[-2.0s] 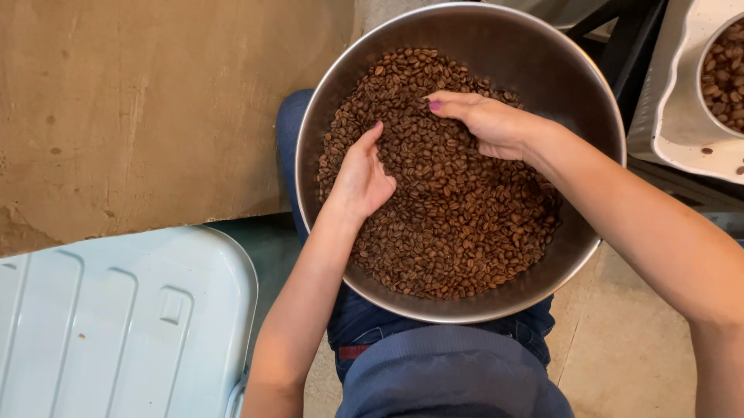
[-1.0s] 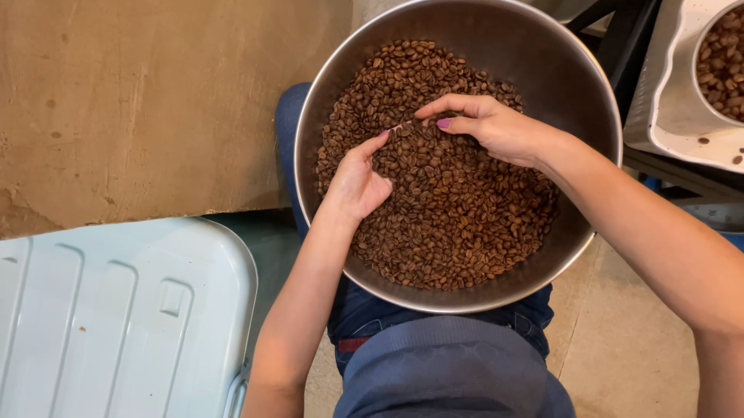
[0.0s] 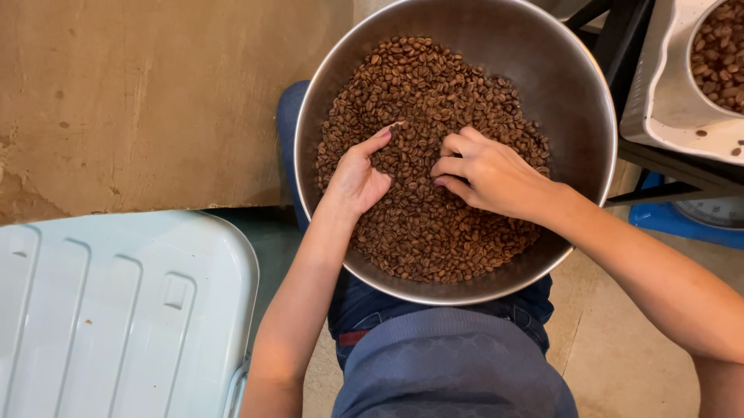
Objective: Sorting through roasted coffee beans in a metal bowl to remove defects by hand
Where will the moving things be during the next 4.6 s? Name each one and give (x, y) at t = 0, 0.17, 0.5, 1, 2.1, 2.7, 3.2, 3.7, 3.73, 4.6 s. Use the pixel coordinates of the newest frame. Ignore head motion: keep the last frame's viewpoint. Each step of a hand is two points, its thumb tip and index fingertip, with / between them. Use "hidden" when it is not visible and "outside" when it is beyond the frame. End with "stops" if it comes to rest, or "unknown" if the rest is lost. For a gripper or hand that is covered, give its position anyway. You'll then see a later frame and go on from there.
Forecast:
left hand: (391, 134)/(405, 120) (389, 132)/(403, 119) (385, 131)/(400, 121) (381, 139)/(401, 126) (397, 146)/(397, 119) (398, 148)/(398, 121) (392, 156)/(397, 131) (385, 163)/(395, 140) (386, 163)/(396, 140) (406, 154)/(405, 129)
right hand: (443, 178)/(444, 176) (449, 162)/(450, 161) (542, 113)/(535, 117) unknown

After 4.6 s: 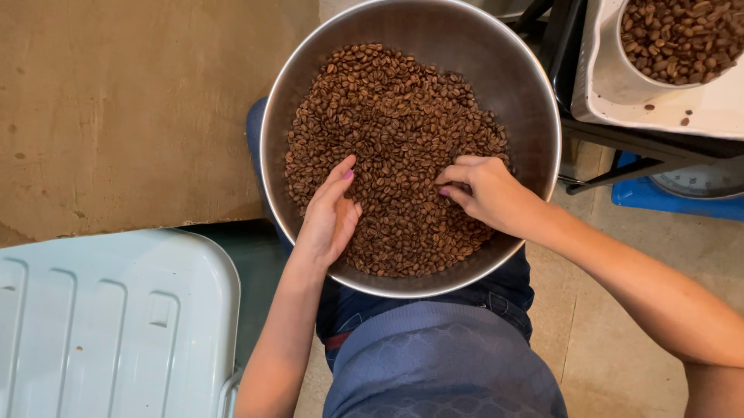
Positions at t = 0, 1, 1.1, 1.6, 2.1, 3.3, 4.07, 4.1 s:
handful of roasted coffee beans: hidden (391, 169) (385, 166) (366, 179) (360, 183) stops
left hand: (355, 168)/(358, 142) (363, 147)/(382, 144) (358, 131)/(367, 141) (342, 157)/(372, 150) (337, 134)/(348, 160) (344, 162)/(372, 151) stops
right hand: (448, 188)/(436, 184) (403, 148)/(396, 143) (388, 138)/(385, 128) (445, 86)/(444, 78) (417, 153)/(401, 135) (403, 127)/(396, 121) (436, 132)/(409, 133) (437, 133)/(411, 135)

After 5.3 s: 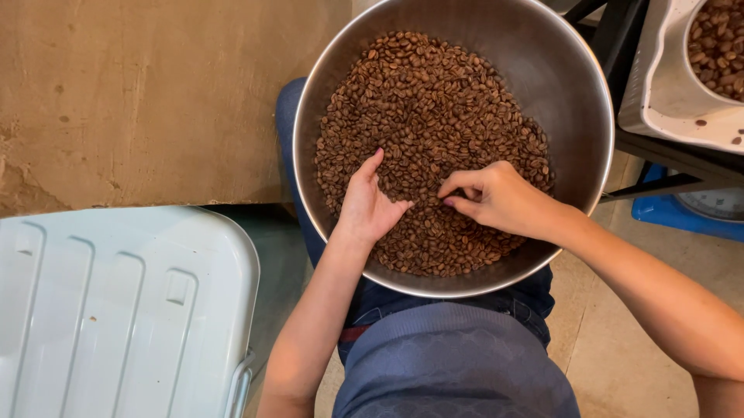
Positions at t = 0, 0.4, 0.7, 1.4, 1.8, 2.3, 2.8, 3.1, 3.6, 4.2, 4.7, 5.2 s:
small bunch of defective coffee beans: (442, 200) (440, 204) (441, 190) (469, 175) hidden hidden hidden hidden hidden hidden (422, 203) (436, 187)
left hand: (388, 128)/(388, 152) (389, 126)/(386, 152) (381, 154)/(408, 144) (381, 153)/(408, 142) (379, 152)/(407, 141) (383, 131)/(386, 148) (383, 131)/(389, 147) (382, 136)/(389, 150) (382, 135)/(390, 152) (383, 136)/(386, 155) stops
right hand: (455, 202)/(443, 200) (450, 203)/(442, 204) (446, 184)/(438, 196) (465, 178)/(456, 183) (448, 201)/(433, 205) (442, 192)/(433, 194) (416, 209)/(411, 204) (417, 203)/(415, 201) (460, 181)/(448, 197) (434, 205)/(422, 201) (434, 198)/(427, 200) (443, 185)/(436, 187)

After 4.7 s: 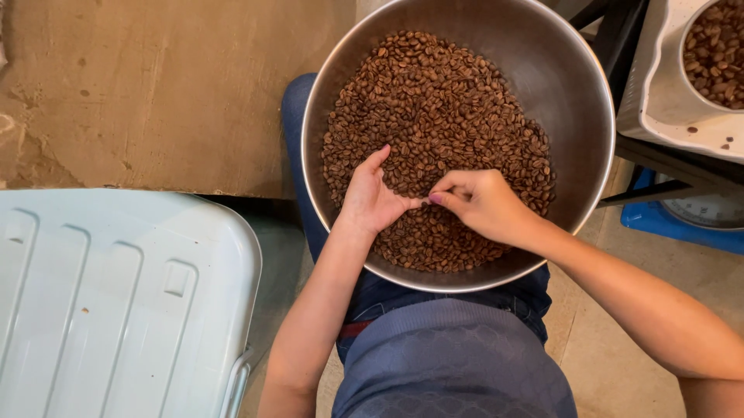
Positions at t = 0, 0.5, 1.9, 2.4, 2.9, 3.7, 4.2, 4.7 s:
handful of roasted coffee beans: (403, 175) (403, 174) (401, 177) (401, 177) (405, 176) (420, 181) (430, 184) (421, 179)
small bunch of defective coffee beans: (428, 200) (443, 185) hidden hidden hidden hidden hidden hidden
left hand: (393, 132)/(393, 152) (393, 130)/(389, 155) (392, 143)/(404, 148) (397, 128)/(399, 149) (393, 145)/(421, 142) (391, 197)/(381, 199) (416, 132)/(426, 166) (406, 141)/(426, 151)
right hand: (440, 196)/(433, 197) (450, 183)/(443, 185) (422, 173)/(413, 168) (436, 164)/(432, 159) (468, 155)/(461, 147) (502, 189)/(500, 172) (513, 181)/(512, 164) (483, 186)/(473, 179)

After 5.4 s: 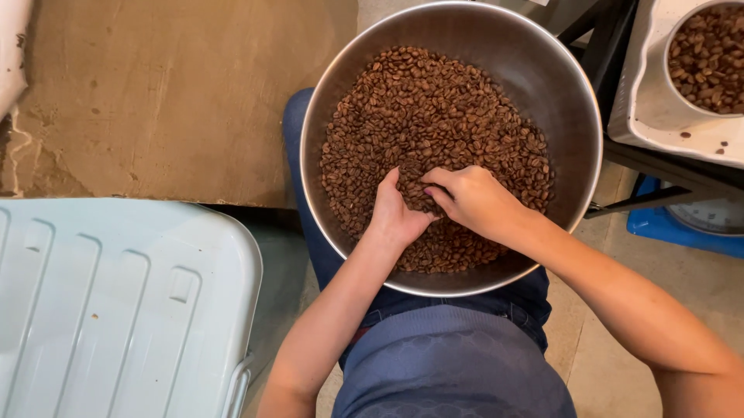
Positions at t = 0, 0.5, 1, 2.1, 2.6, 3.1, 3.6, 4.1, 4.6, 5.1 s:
left hand: (400, 160)/(424, 157) (401, 151)/(421, 169) (401, 154)/(420, 168) (400, 159)/(419, 170) (404, 159)/(424, 165) (404, 166)/(428, 167) (406, 160)/(427, 168) (403, 169)/(422, 167) (398, 166)/(415, 172) (395, 165)/(409, 174)
right hand: (435, 186)/(426, 184) (502, 141)/(494, 148) (484, 177)/(467, 176) (478, 160)/(475, 163) (461, 168)/(446, 175) (427, 173)/(420, 171) (452, 158)/(445, 167) (450, 180)/(430, 181) (481, 143)/(469, 137) (450, 158)/(429, 149)

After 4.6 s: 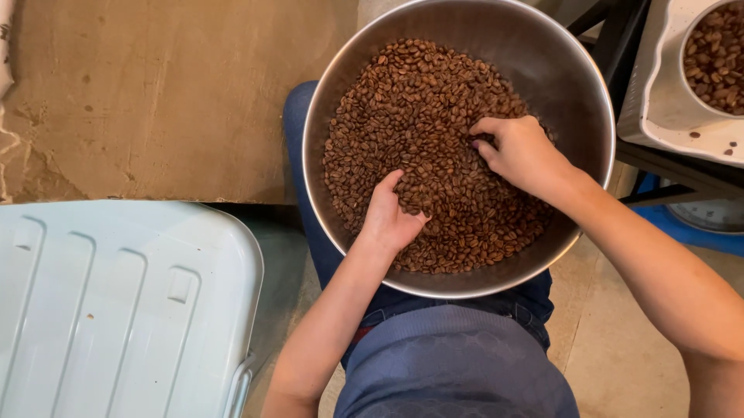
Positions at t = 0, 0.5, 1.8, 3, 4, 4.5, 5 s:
right hand: (485, 141)/(473, 134) (455, 155)/(434, 145) (414, 162)/(408, 163) (476, 111)/(463, 101) (728, 35)/(699, 61) outside (671, 103)/(626, 86)

